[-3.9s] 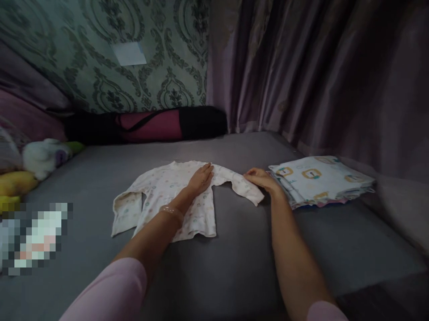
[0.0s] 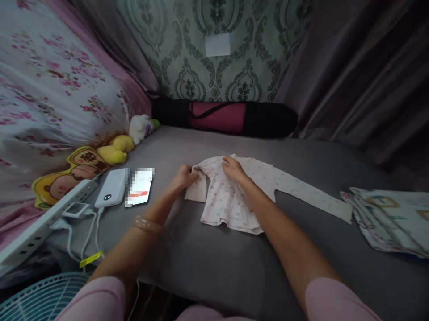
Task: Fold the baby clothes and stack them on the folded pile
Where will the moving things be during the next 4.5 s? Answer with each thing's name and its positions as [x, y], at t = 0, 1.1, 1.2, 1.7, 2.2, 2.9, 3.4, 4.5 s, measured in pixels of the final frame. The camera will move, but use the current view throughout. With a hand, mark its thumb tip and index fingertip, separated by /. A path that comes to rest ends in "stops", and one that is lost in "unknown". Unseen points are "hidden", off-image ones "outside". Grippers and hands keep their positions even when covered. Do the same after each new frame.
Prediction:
left hand: [196, 175]/[194, 175] [177, 159]/[171, 160] [172, 154]/[168, 156] [169, 158]/[168, 162] [196, 162]/[198, 160] [192, 167]/[188, 163] [209, 207]/[199, 213] [202, 192]/[199, 194]
right hand: [224, 163]/[223, 158] [210, 163]/[211, 157] [208, 163]/[212, 157] [206, 164]/[211, 156] [206, 164]/[209, 156] [246, 166]/[241, 163] [272, 226]/[280, 238] [285, 227]/[279, 228]

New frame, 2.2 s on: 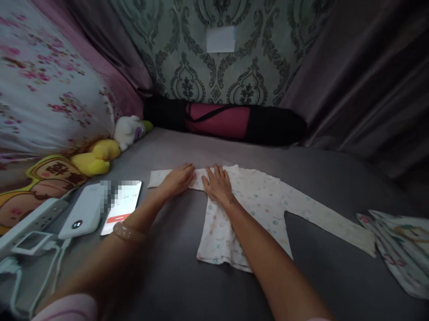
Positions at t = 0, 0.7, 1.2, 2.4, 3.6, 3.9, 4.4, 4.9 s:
white patterned long-sleeve baby shirt: [245, 212] [240, 215] [247, 220] [247, 224] [241, 215] [243, 221] [242, 216] [248, 225]
left hand: [192, 176]/[194, 172] [187, 184]/[182, 178] [207, 237]/[194, 242] [198, 218]/[194, 217] [211, 202]/[209, 196] [206, 205]/[204, 197] [240, 230]/[239, 211] [222, 237]/[221, 213]
right hand: [203, 177]/[207, 167] [251, 184]/[245, 179] [285, 265]/[295, 281] [304, 273]/[295, 269] [252, 235]/[254, 211] [274, 305]/[263, 260] [246, 225]/[247, 206] [274, 304]/[265, 262]

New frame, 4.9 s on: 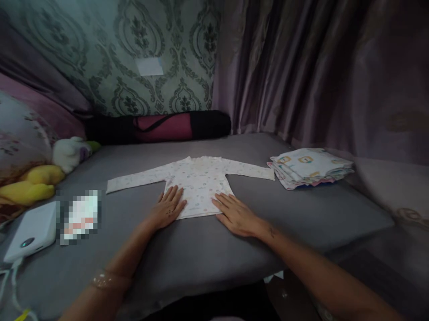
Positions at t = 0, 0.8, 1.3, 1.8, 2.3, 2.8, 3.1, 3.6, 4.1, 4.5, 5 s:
left hand: [184, 202]/[182, 190] [193, 193]/[190, 186] [179, 204]/[183, 187] [180, 205]/[183, 187] [216, 166]/[219, 163] [225, 172]/[221, 160] [226, 174]/[223, 159] [227, 173]/[225, 159] [193, 150]/[196, 157] [193, 160]/[192, 160] [190, 160]/[188, 158]
right hand: [218, 217]/[212, 201] [233, 204]/[225, 195] [231, 211]/[224, 196] [258, 180]/[252, 181] [269, 169]/[268, 169] [262, 149]/[265, 150] [260, 143]/[261, 145] [224, 133]/[225, 135] unknown

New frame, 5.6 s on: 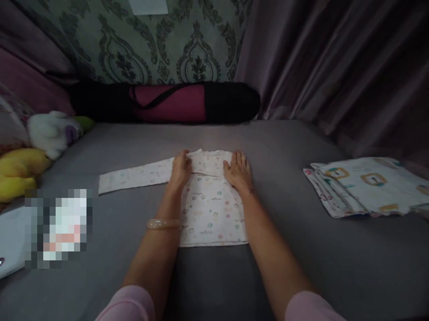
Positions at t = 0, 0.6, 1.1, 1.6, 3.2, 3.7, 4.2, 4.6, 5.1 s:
left hand: [188, 161]/[191, 152] [208, 163]/[205, 155] [210, 165]/[205, 155] [205, 163]/[200, 155] unknown
right hand: [226, 162]/[235, 153] [216, 165]/[224, 154] [221, 167]/[230, 157] [232, 170]/[235, 158] [177, 167]/[179, 159] [170, 171]/[175, 158] [212, 154]/[203, 158] [234, 151]/[221, 153] [234, 162]/[233, 156]

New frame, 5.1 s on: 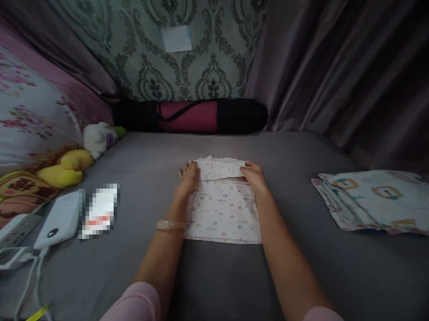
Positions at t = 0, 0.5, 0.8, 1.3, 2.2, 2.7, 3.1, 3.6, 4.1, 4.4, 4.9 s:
right hand: [240, 168]/[240, 164] [243, 168]/[240, 163] [213, 177]/[210, 167] [231, 180]/[223, 171] [228, 172]/[224, 162] [226, 172]/[221, 162] unknown

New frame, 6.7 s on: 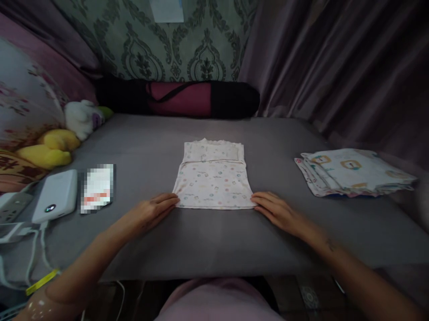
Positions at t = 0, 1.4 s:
white patterned long-sleeve baby shirt: [214, 175] [214, 155]
left hand: [169, 209]/[181, 202] [187, 142]/[190, 140]
right hand: [259, 208]/[249, 202] [243, 142]/[240, 141]

